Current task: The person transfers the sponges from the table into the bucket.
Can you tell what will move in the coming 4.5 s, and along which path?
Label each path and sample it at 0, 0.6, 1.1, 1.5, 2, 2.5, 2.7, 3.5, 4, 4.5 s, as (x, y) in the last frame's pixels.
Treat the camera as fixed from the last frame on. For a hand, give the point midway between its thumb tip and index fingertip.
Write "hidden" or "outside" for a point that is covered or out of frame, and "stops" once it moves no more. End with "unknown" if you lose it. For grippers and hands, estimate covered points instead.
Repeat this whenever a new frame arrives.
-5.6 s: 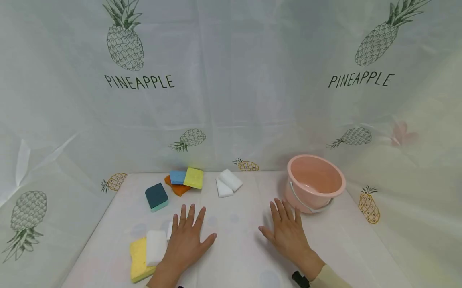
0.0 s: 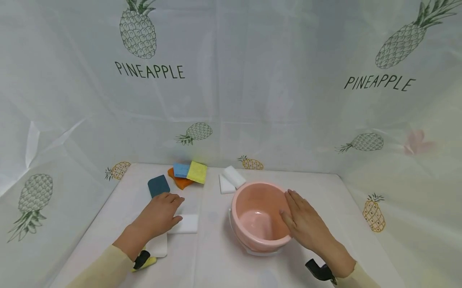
white rectangular sponge: (184, 224) (184, 224) (185, 223) (186, 209) (190, 197) (205, 183) (216, 179) (252, 185) (262, 193) (265, 200)
left hand: (180, 212) (176, 222) (175, 227) (179, 211) (181, 199) (196, 186) (206, 183) (244, 188) (254, 198) (258, 206)

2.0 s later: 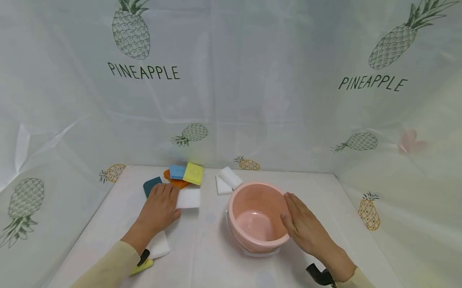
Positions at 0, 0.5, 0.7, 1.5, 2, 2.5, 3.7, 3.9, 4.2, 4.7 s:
white rectangular sponge: (186, 198) (201, 185) (211, 181) (248, 186) (258, 194) (261, 201) (263, 206) (256, 224) stops
left hand: (176, 201) (192, 187) (202, 184) (240, 189) (250, 199) (255, 207) (256, 212) (254, 211) (255, 211) (239, 198)

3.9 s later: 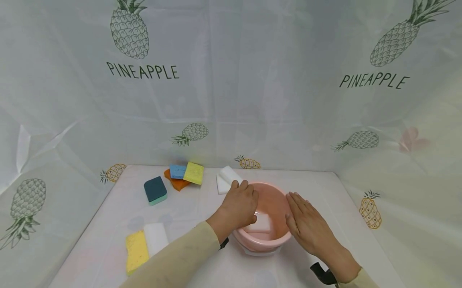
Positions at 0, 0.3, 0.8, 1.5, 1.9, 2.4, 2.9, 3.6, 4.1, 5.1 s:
white rectangular sponge: (156, 238) (156, 238) (156, 238) (156, 238) (156, 238) (156, 238) (163, 246) (174, 227) (179, 215) (200, 186)
left hand: (255, 211) (255, 210) (240, 198) (178, 218) (159, 227) (154, 233) (154, 237) (163, 225) (169, 215) (190, 190)

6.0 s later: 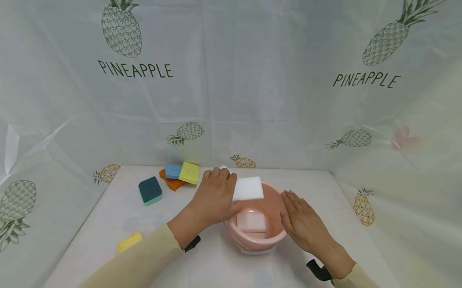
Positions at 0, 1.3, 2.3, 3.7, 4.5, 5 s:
white rectangular sponge: (245, 189) (258, 201) (247, 214) stops
white rectangular sponge: (224, 168) (224, 168) (224, 168) (224, 168) (224, 168) (223, 184)
left hand: (236, 194) (250, 206) (245, 206) (216, 180) (218, 192) (209, 197)

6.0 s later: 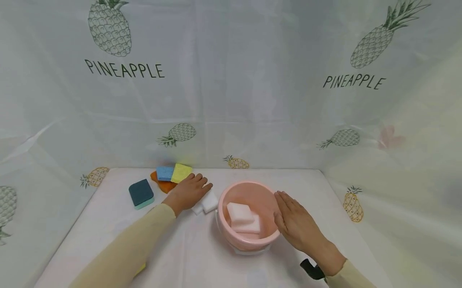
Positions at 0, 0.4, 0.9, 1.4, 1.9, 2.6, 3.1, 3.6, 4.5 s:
white rectangular sponge: (209, 201) (208, 198) (205, 189) (204, 175) (234, 181) (247, 200) (248, 213) (253, 207) (245, 213)
left hand: (204, 193) (203, 191) (195, 191) (194, 181) (224, 183) (239, 202) (240, 212) (247, 210) (242, 207)

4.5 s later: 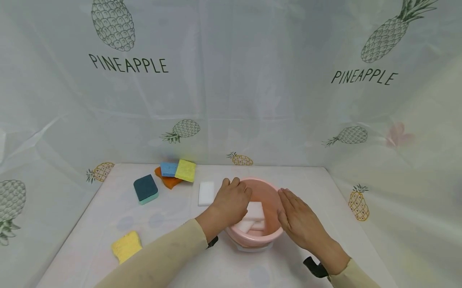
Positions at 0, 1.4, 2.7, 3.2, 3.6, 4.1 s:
left hand: (246, 205) (213, 178) (208, 202) (193, 199) stops

